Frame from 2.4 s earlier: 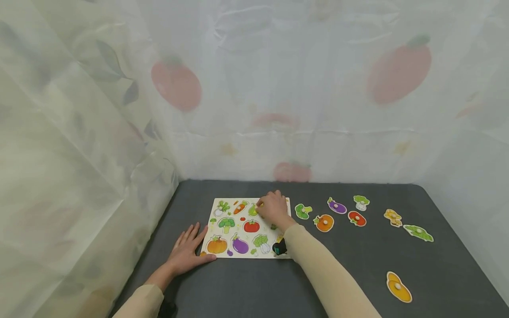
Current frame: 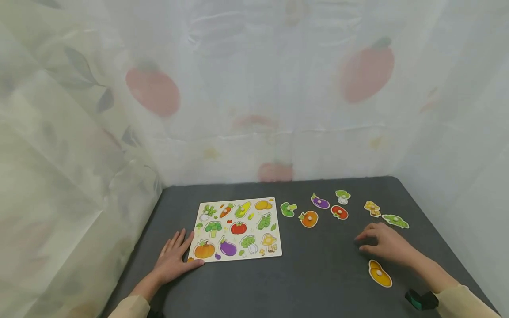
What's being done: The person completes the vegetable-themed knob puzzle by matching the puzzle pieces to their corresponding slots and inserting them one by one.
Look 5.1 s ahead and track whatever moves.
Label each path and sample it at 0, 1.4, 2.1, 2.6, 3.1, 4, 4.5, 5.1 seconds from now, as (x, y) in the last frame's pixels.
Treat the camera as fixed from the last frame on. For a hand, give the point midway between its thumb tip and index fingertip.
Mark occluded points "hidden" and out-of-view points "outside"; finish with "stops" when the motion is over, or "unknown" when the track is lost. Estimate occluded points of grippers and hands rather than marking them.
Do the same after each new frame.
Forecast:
yellow-orange potato puzzle piece: (380, 274) (380, 274) (369, 263) (369, 262) (368, 262) (316, 219) (291, 205) (274, 202)
right hand: (353, 248) (375, 277) (365, 266) (364, 264) (364, 265) (313, 222) (287, 207) (269, 203)

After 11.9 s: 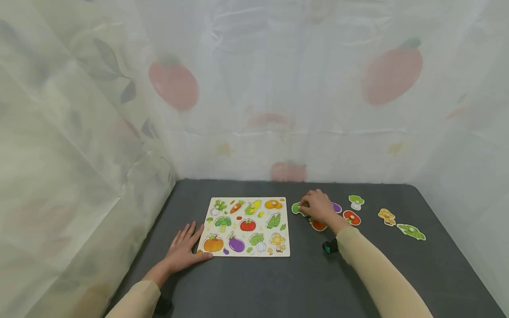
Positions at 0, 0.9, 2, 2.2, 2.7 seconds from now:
green broccoli puzzle piece: (299, 208) (299, 208) (299, 208) (298, 206) (272, 205)
right hand: (295, 209) (295, 210) (295, 210) (293, 207) (266, 207)

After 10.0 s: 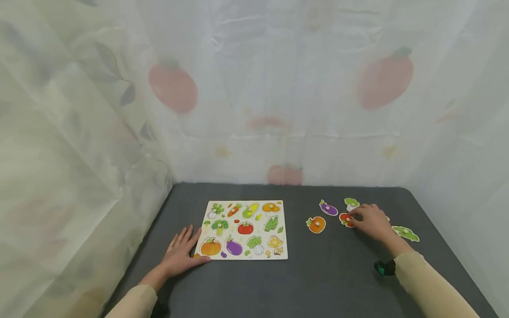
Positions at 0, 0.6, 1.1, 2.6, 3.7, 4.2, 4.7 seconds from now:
red tomato puzzle piece: (348, 220) (347, 220) (347, 220) (350, 224) (307, 211) (267, 218) (247, 226)
right hand: (344, 221) (344, 222) (344, 222) (347, 226) (304, 213) (262, 220) (244, 227)

